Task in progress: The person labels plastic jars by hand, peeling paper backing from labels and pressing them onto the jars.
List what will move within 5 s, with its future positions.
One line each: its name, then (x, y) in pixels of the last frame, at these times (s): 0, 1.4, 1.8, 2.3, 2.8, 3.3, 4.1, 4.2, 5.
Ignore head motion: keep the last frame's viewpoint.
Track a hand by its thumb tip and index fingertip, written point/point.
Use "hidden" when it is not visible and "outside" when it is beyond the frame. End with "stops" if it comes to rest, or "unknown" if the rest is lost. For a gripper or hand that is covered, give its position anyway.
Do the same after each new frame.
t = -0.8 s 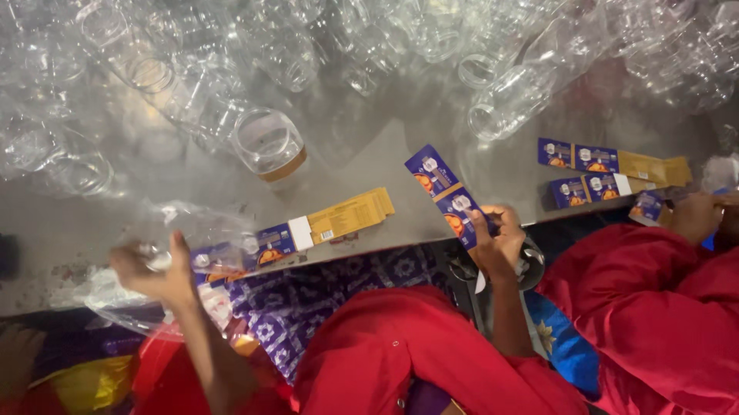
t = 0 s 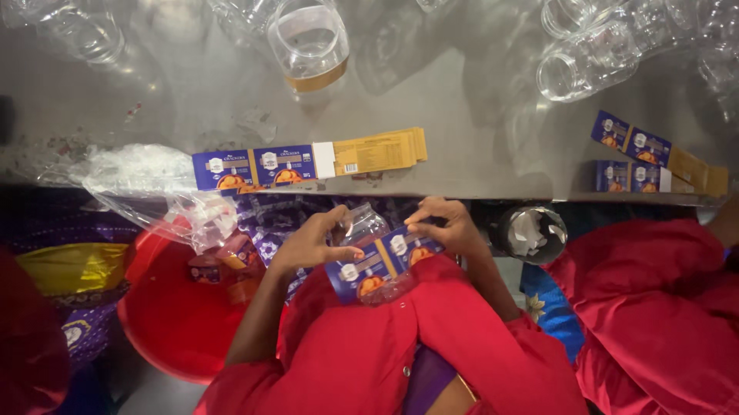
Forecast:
clear plastic jar: (372, 251) (384, 164) (360, 145) (366, 70) stops
purple and gold label: (387, 259) (391, 160) (389, 140) (361, 89) stops
purple and gold label: (314, 161) (314, 161) (314, 161) (434, 162) (437, 217) (440, 205) (376, 176) (307, 160) (363, 207)
left hand: (360, 258)/(347, 233) (367, 183)/(351, 164) (383, 190)/(367, 180) (399, 147)/(395, 131) (406, 199)/(417, 188) (407, 193)/(414, 180) (348, 169)/(345, 162) (281, 158)/(274, 147) (377, 194)/(375, 188)
right hand: (413, 231)/(413, 221) (401, 177)/(401, 162) (409, 165)/(395, 159) (490, 170)/(486, 163) (421, 195)/(429, 173) (471, 181)/(457, 179) (385, 215)/(393, 190) (386, 210)/(388, 197) (392, 182)/(398, 164)

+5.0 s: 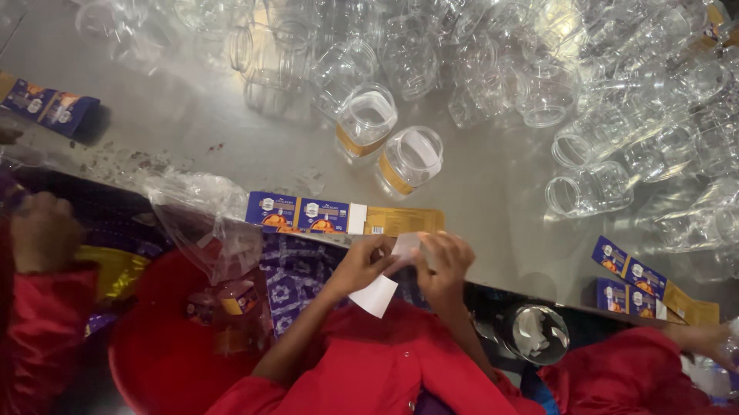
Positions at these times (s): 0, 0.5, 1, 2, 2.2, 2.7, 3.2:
purple and gold label: (390, 267) (402, 285) (410, 272) (434, 243) (486, 240) (546, 253) (397, 282)
clear plastic jar: hidden hidden hidden (414, 77) (414, 77) (408, 166) (385, 301)
left hand: (396, 262)/(395, 257) (410, 271)/(418, 253) (411, 268)/(414, 247) (432, 243)/(427, 214) (404, 154)/(410, 128) (370, 130)/(382, 136) (376, 270)/(370, 267)
right hand: (413, 253)/(422, 238) (445, 249)/(430, 249) (530, 298)/(531, 295) (443, 255)/(449, 248) (488, 244)/(489, 237) (533, 258)/(524, 259) (443, 283)/(446, 278)

